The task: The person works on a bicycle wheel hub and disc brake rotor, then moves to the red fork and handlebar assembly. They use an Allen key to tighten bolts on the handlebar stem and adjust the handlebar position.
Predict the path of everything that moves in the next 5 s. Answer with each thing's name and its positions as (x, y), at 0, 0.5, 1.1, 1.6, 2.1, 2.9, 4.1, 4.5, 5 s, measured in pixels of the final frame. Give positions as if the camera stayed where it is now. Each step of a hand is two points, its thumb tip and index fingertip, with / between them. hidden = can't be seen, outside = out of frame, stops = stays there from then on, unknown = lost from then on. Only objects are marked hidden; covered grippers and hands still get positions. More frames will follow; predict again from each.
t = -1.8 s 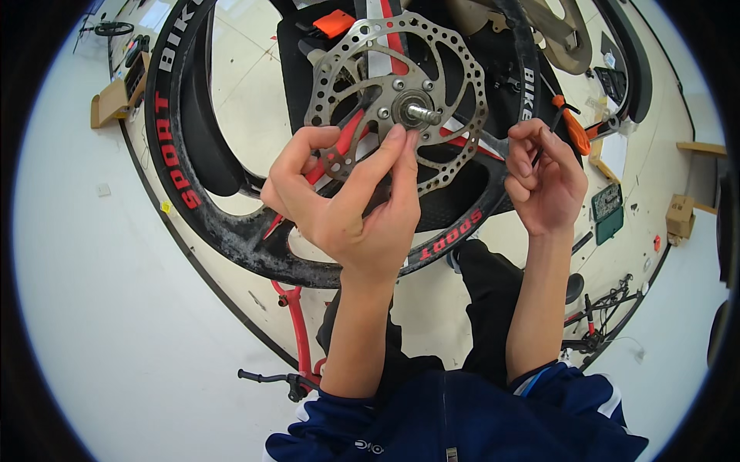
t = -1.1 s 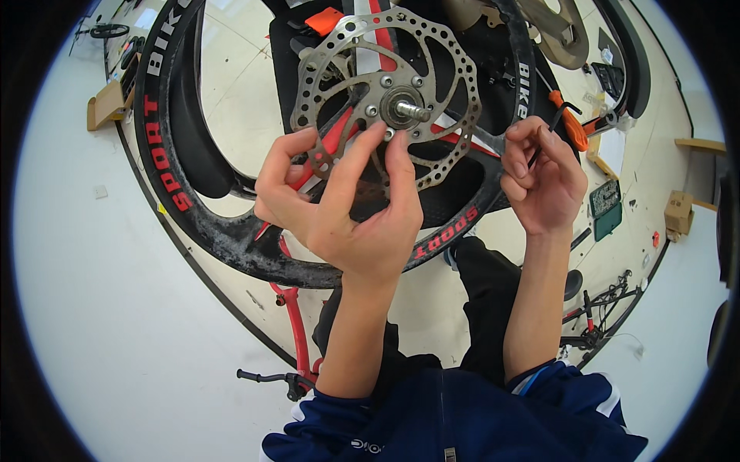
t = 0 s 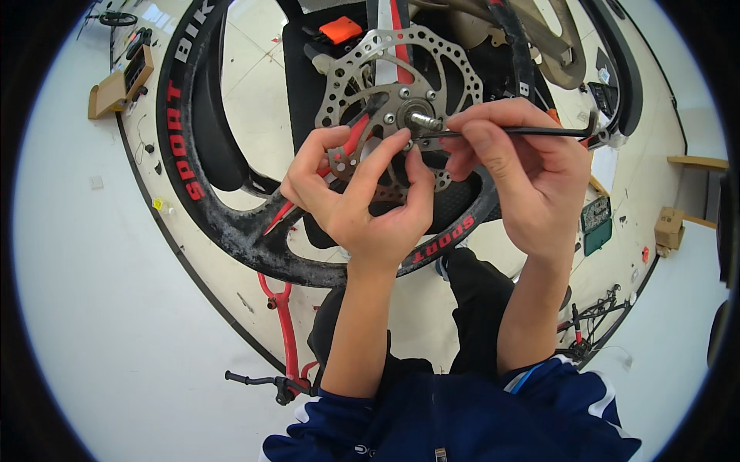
black three-spoke bicycle wheel with disc rotor: (387, 113) (377, 114) (375, 115) (374, 115) stops
black Allen key: (520, 132) (496, 146) (486, 156) (487, 174) (494, 160) (489, 160) (480, 167) (468, 164) (469, 172)
right hand: (477, 128)/(459, 126) (450, 147)/(448, 133) (430, 155)/(436, 136) (436, 158)/(442, 146) (439, 154)/(442, 143) (434, 156)/(439, 140) (434, 163)/(435, 131) (437, 157)/(437, 138) (426, 157)/(442, 118)

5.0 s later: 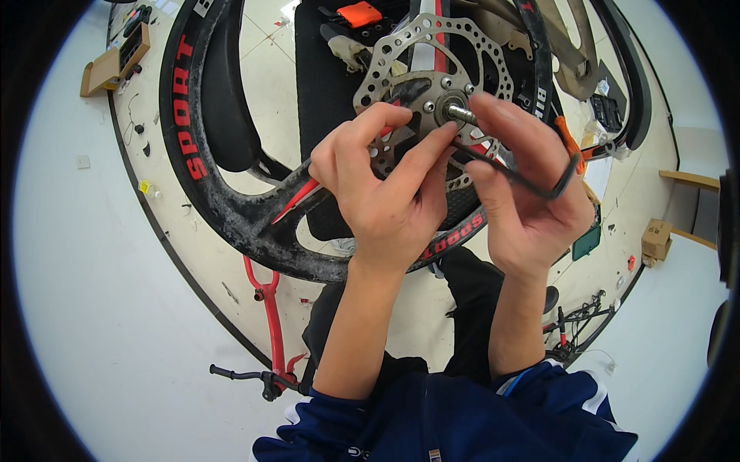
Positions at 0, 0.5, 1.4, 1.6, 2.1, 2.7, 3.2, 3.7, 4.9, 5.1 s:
black three-spoke bicycle wheel with disc rotor: (407, 106) (400, 101) (409, 85) (413, 85) (414, 83) (414, 91) (418, 98) (417, 95) (419, 99) (429, 102)
black Allen key: (511, 174) (488, 169) (489, 167) (482, 171) (490, 156) (509, 158) (505, 157) (501, 157) (554, 165) (531, 240)
left hand: (429, 150)/(444, 124) (424, 159)/(437, 137) (428, 154)/(436, 129) (429, 155)/(437, 133) (437, 146)/(443, 133) (440, 142)/(444, 134) (448, 138)/(452, 134) (443, 134)/(448, 127) (451, 145)/(451, 137) (443, 183)/(445, 167)
right hand: (466, 154)/(493, 117) (470, 170)/(475, 131) (463, 164)/(462, 135) (453, 164)/(454, 139) (459, 153)/(472, 141) (534, 183)/(528, 132) (525, 174)/(537, 171) (519, 159)/(521, 165) (598, 144)/(563, 142) (557, 213)/(534, 220)

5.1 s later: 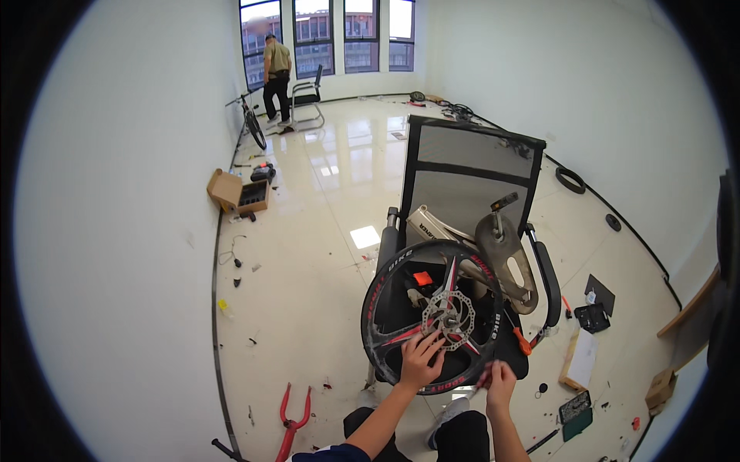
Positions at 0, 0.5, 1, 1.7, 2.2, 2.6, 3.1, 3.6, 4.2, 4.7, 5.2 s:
black Allen key: (486, 378) (467, 441) outside outside outside outside outside outside outside stops
left hand: (442, 350)/(443, 341) (402, 440)/(403, 431) (386, 456)/(385, 446) outside outside outside outside outside outside outside outside
right hand: (497, 361)/(487, 368) (470, 429)/(462, 439) (482, 461)/outside outside outside outside outside (438, 461)/outside outside outside outside

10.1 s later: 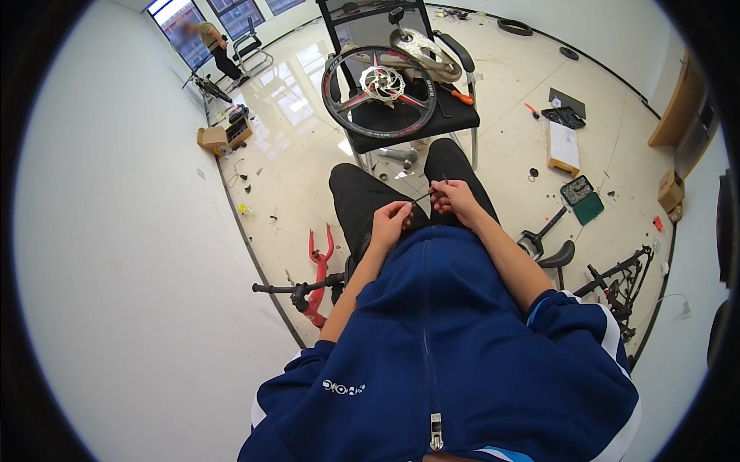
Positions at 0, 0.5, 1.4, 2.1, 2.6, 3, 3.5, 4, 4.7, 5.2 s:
black three-spoke bicycle wheel with disc rotor: (380, 88) (380, 88) (379, 74) (378, 52) (345, 46) (261, 119) (240, 196) (222, 225) (238, 269) (264, 294)
black Allen key: (429, 193) (428, 193) (432, 219) (427, 217) (424, 220) (427, 215) (421, 216) stops
left hand: (409, 205)/(413, 205) (410, 203)/(416, 209) (356, 138)/(363, 148) (353, 99)/(353, 112) (310, 83)/(297, 100) (257, 173)/(248, 189) (234, 236)/(234, 251) (198, 251)/(198, 266) (218, 299)/(221, 313) (257, 327)/(262, 339)
right hand: (434, 180)/(432, 192) (434, 181)/(431, 192) (442, 210)/(437, 217) (429, 209)/(426, 216) (437, 208)/(433, 215) (436, 203)/(432, 209) (428, 204)/(425, 211) stops

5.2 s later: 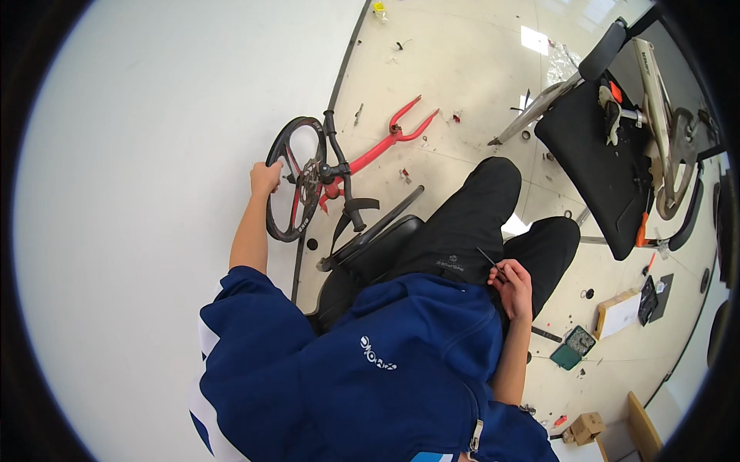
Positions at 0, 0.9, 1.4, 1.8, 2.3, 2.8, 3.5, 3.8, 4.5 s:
left hand: (280, 163)/(276, 176) (275, 191)/(266, 187) (278, 186)/(267, 176) (286, 186)/(272, 176) (297, 192)/(288, 191) (289, 189)/(284, 191) (269, 191)/(258, 193) (263, 198)/(256, 201) (303, 182)/(293, 171)

